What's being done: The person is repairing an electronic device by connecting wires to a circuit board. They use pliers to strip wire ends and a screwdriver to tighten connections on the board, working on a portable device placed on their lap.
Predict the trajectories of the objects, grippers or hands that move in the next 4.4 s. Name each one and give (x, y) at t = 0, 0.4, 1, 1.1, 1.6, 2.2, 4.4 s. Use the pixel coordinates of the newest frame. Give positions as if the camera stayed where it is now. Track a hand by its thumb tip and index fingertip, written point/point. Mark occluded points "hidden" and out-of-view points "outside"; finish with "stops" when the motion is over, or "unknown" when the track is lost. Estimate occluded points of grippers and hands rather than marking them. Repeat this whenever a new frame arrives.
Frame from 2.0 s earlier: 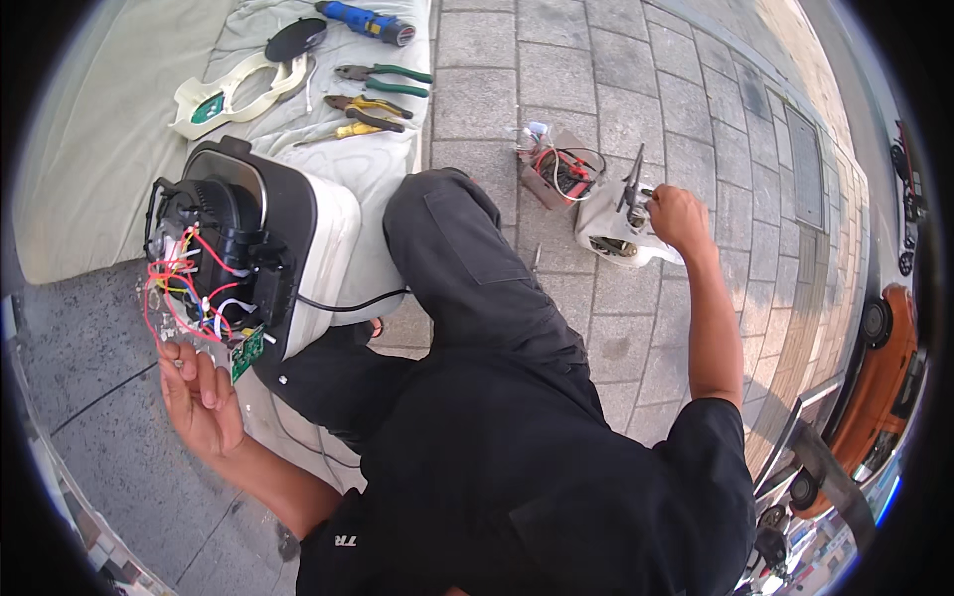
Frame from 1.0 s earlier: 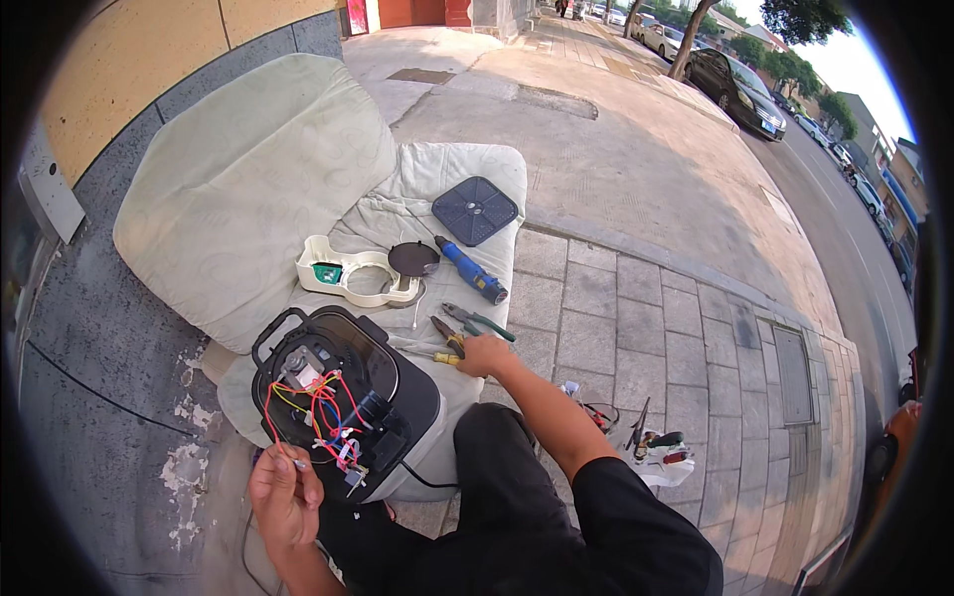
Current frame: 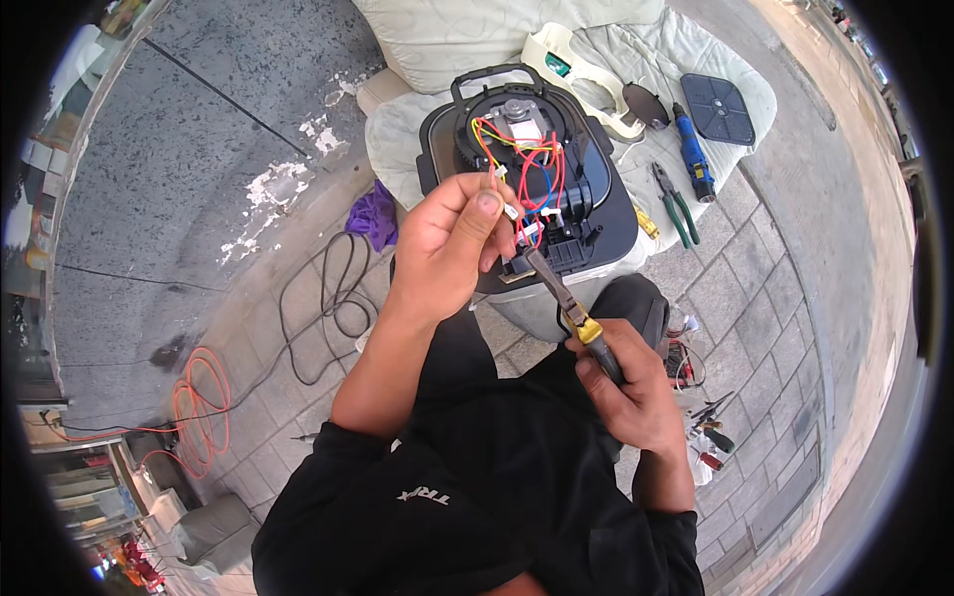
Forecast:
yellow-handled pliers: (578, 320) (553, 303) (546, 311) (546, 312) (547, 313) (569, 296) (584, 294)
left hand: (488, 195)/(508, 199) (485, 206)/(501, 198) (484, 214)/(501, 205) (485, 216)/(504, 208) (483, 215)/(504, 210) (488, 216)/(507, 205) (497, 223)/(511, 216)
right hand: (588, 366)/(580, 344) (563, 361)/(550, 342) (551, 371)/(541, 357) (550, 372)/(541, 360) (561, 371)/(542, 347) (585, 354)/(583, 299) (604, 337)/(600, 302)

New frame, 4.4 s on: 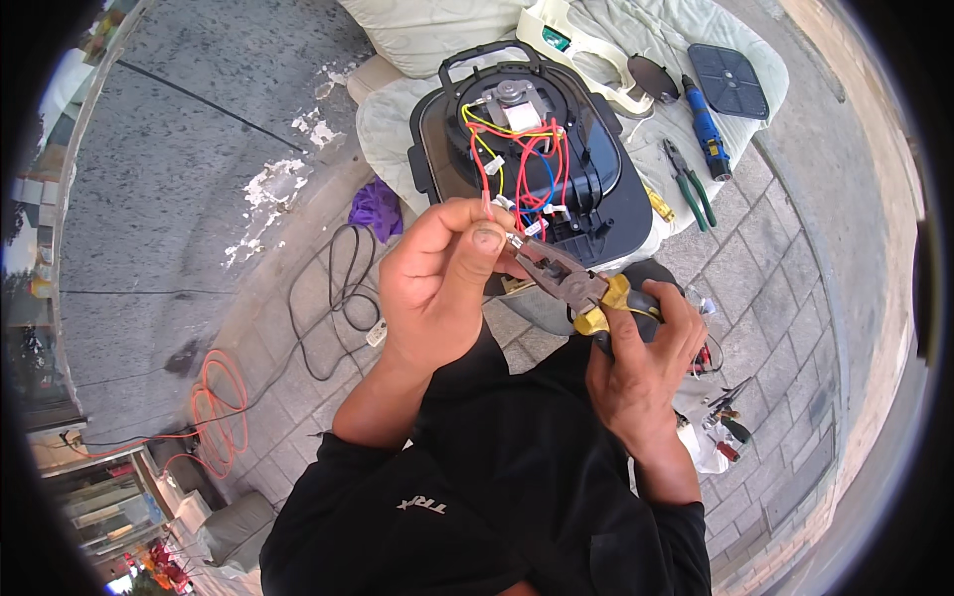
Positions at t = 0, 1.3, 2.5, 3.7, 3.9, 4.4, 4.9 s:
yellow-handled pliers: (593, 298) (555, 314) (561, 312) (565, 317) (566, 318) (579, 301) (574, 295)
red wire with metal terminal: (483, 185) (478, 172) (484, 177) (488, 178) (489, 179) (471, 160) (479, 160)
left hand: (490, 231)/(508, 219) (462, 198)/(495, 205) (476, 198)/(501, 207) (478, 205)/(505, 211) (481, 207)/(507, 212) (443, 174)/(475, 189) (446, 174)/(481, 172)
right hand: (616, 338)/(612, 304) (579, 397)/(550, 372) (584, 388)/(569, 377) (587, 387)/(575, 379) (587, 388)/(576, 380) (597, 385)/(571, 362) (592, 379)/(567, 355)

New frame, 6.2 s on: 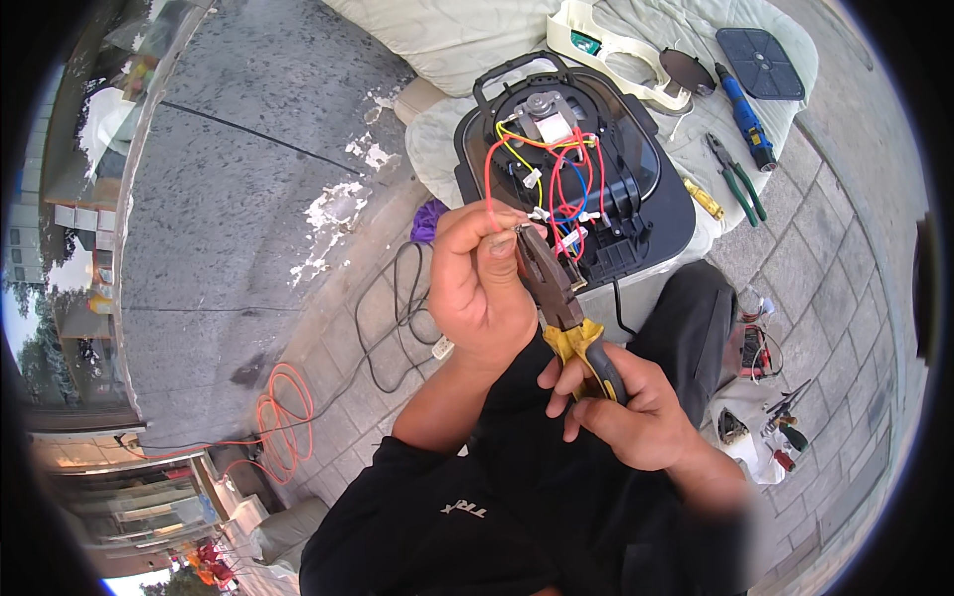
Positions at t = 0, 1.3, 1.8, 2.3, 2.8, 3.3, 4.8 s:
yellow-handled pliers: (571, 328) (568, 340) (572, 342) (574, 344) (605, 322) (605, 319) (613, 317)
red wire with metal terminal: (487, 188) (485, 207) (487, 207) (493, 206) (513, 184) (523, 185) (536, 186)
left hand: (506, 236)/(507, 216) (515, 259)/(510, 228) (516, 260)/(511, 230) (516, 256)/(516, 226) (488, 213)/(524, 220) (499, 215)/(532, 225) (513, 212)/(545, 219)
right hand: (584, 410)/(560, 387) (573, 418)/(565, 405) (581, 419)/(571, 408) (582, 422)/(568, 407) (633, 393)/(612, 377) (635, 387)/(614, 373) (640, 385)/(626, 370)

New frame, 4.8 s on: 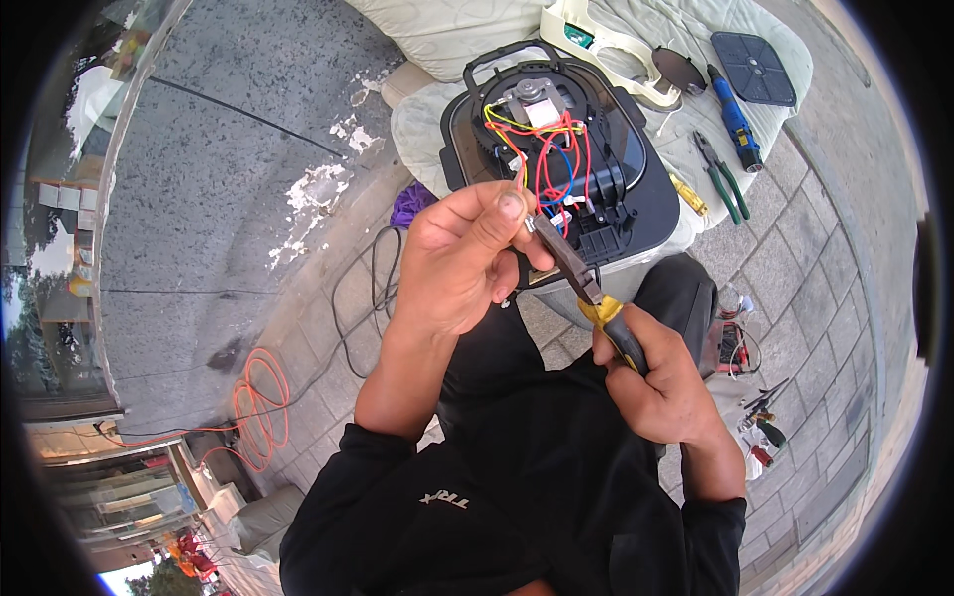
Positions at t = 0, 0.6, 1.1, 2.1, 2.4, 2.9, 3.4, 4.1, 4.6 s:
yellow-handled pliers: (595, 302) (596, 301) (589, 294) (599, 281) (610, 281) (622, 287) stops
red wire with metal terminal: (523, 167) (498, 161) (497, 155) (532, 182) (540, 187) (557, 203) (564, 204) (565, 195) (566, 189)
left hand: (498, 191)/(530, 201) (469, 173)/(495, 184) (467, 164)/(488, 166) (505, 200)/(518, 215) (515, 207)/(526, 220) (529, 221)/(536, 234) (539, 223)/(547, 234) unknown
right hand: (620, 372)/(607, 356) (620, 378)/(596, 358) (614, 373)/(595, 355) (655, 334)/(622, 318) (656, 331)/(622, 317) (666, 336)/(633, 321) (668, 338)/(647, 327) (665, 341)/(649, 329) (664, 343)/(636, 325)

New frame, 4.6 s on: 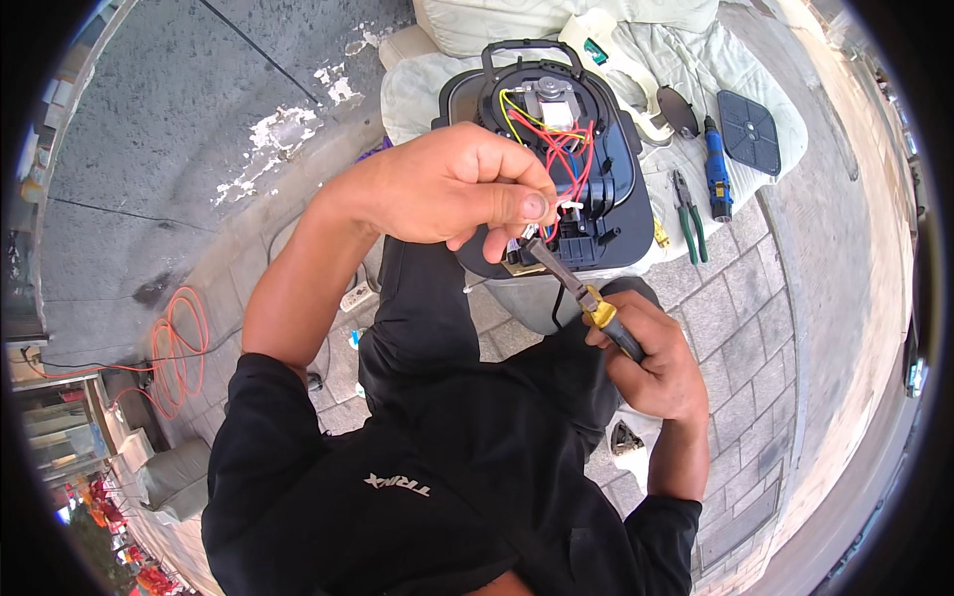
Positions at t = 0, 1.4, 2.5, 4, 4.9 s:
yellow-handled pliers: (590, 304) (617, 303) (671, 213) hidden (674, 213)
red wire with metal terminal: (572, 192) (536, 84) (524, 155) (550, 102) (550, 102)
small green circuit board: (525, 267) (525, 267) (525, 267) (525, 267) (489, 237)
black wire with metal terminal: hidden hidden hidden (588, 221) (511, 214)
left hand: (545, 205)/(540, 222) (504, 69)/(537, 80) (491, 172)/(514, 187) (505, 301)/(489, 237) (505, 260)/(473, 214)
right hand: (619, 358)/(597, 336) (629, 354)/(617, 346) (676, 244)/(678, 231) (607, 223)/(609, 210) (535, 221)/(534, 217)

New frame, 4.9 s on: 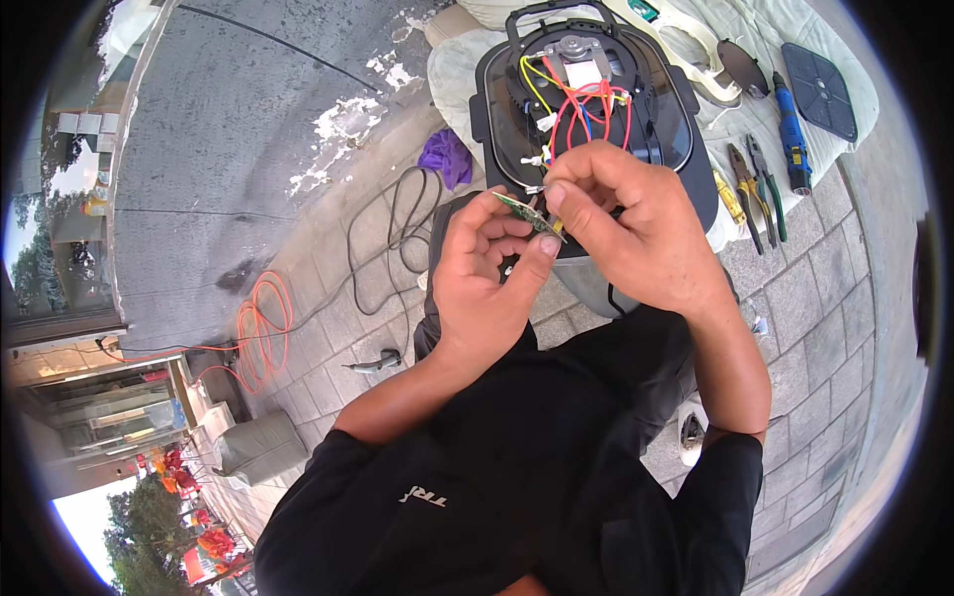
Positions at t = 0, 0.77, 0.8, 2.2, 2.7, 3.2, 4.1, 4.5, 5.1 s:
black wire with metal terminal: (538, 189) (533, 194) (533, 193) (539, 206) (542, 210) stops
left hand: (545, 239)/(509, 191) (545, 231)/(506, 167) (544, 231)/(506, 167) (534, 231)/(514, 162) (539, 234)/(522, 163) (541, 234)/(525, 163) (543, 237)/(536, 166) (544, 235)/(534, 163) (549, 230)/(542, 164)
right hand: (564, 195)/(566, 191) (574, 183)/(559, 169) (573, 184)/(558, 172) (577, 201)/(566, 189) (580, 206)/(566, 191) (586, 207)/(567, 194) (585, 209)/(567, 197) stops

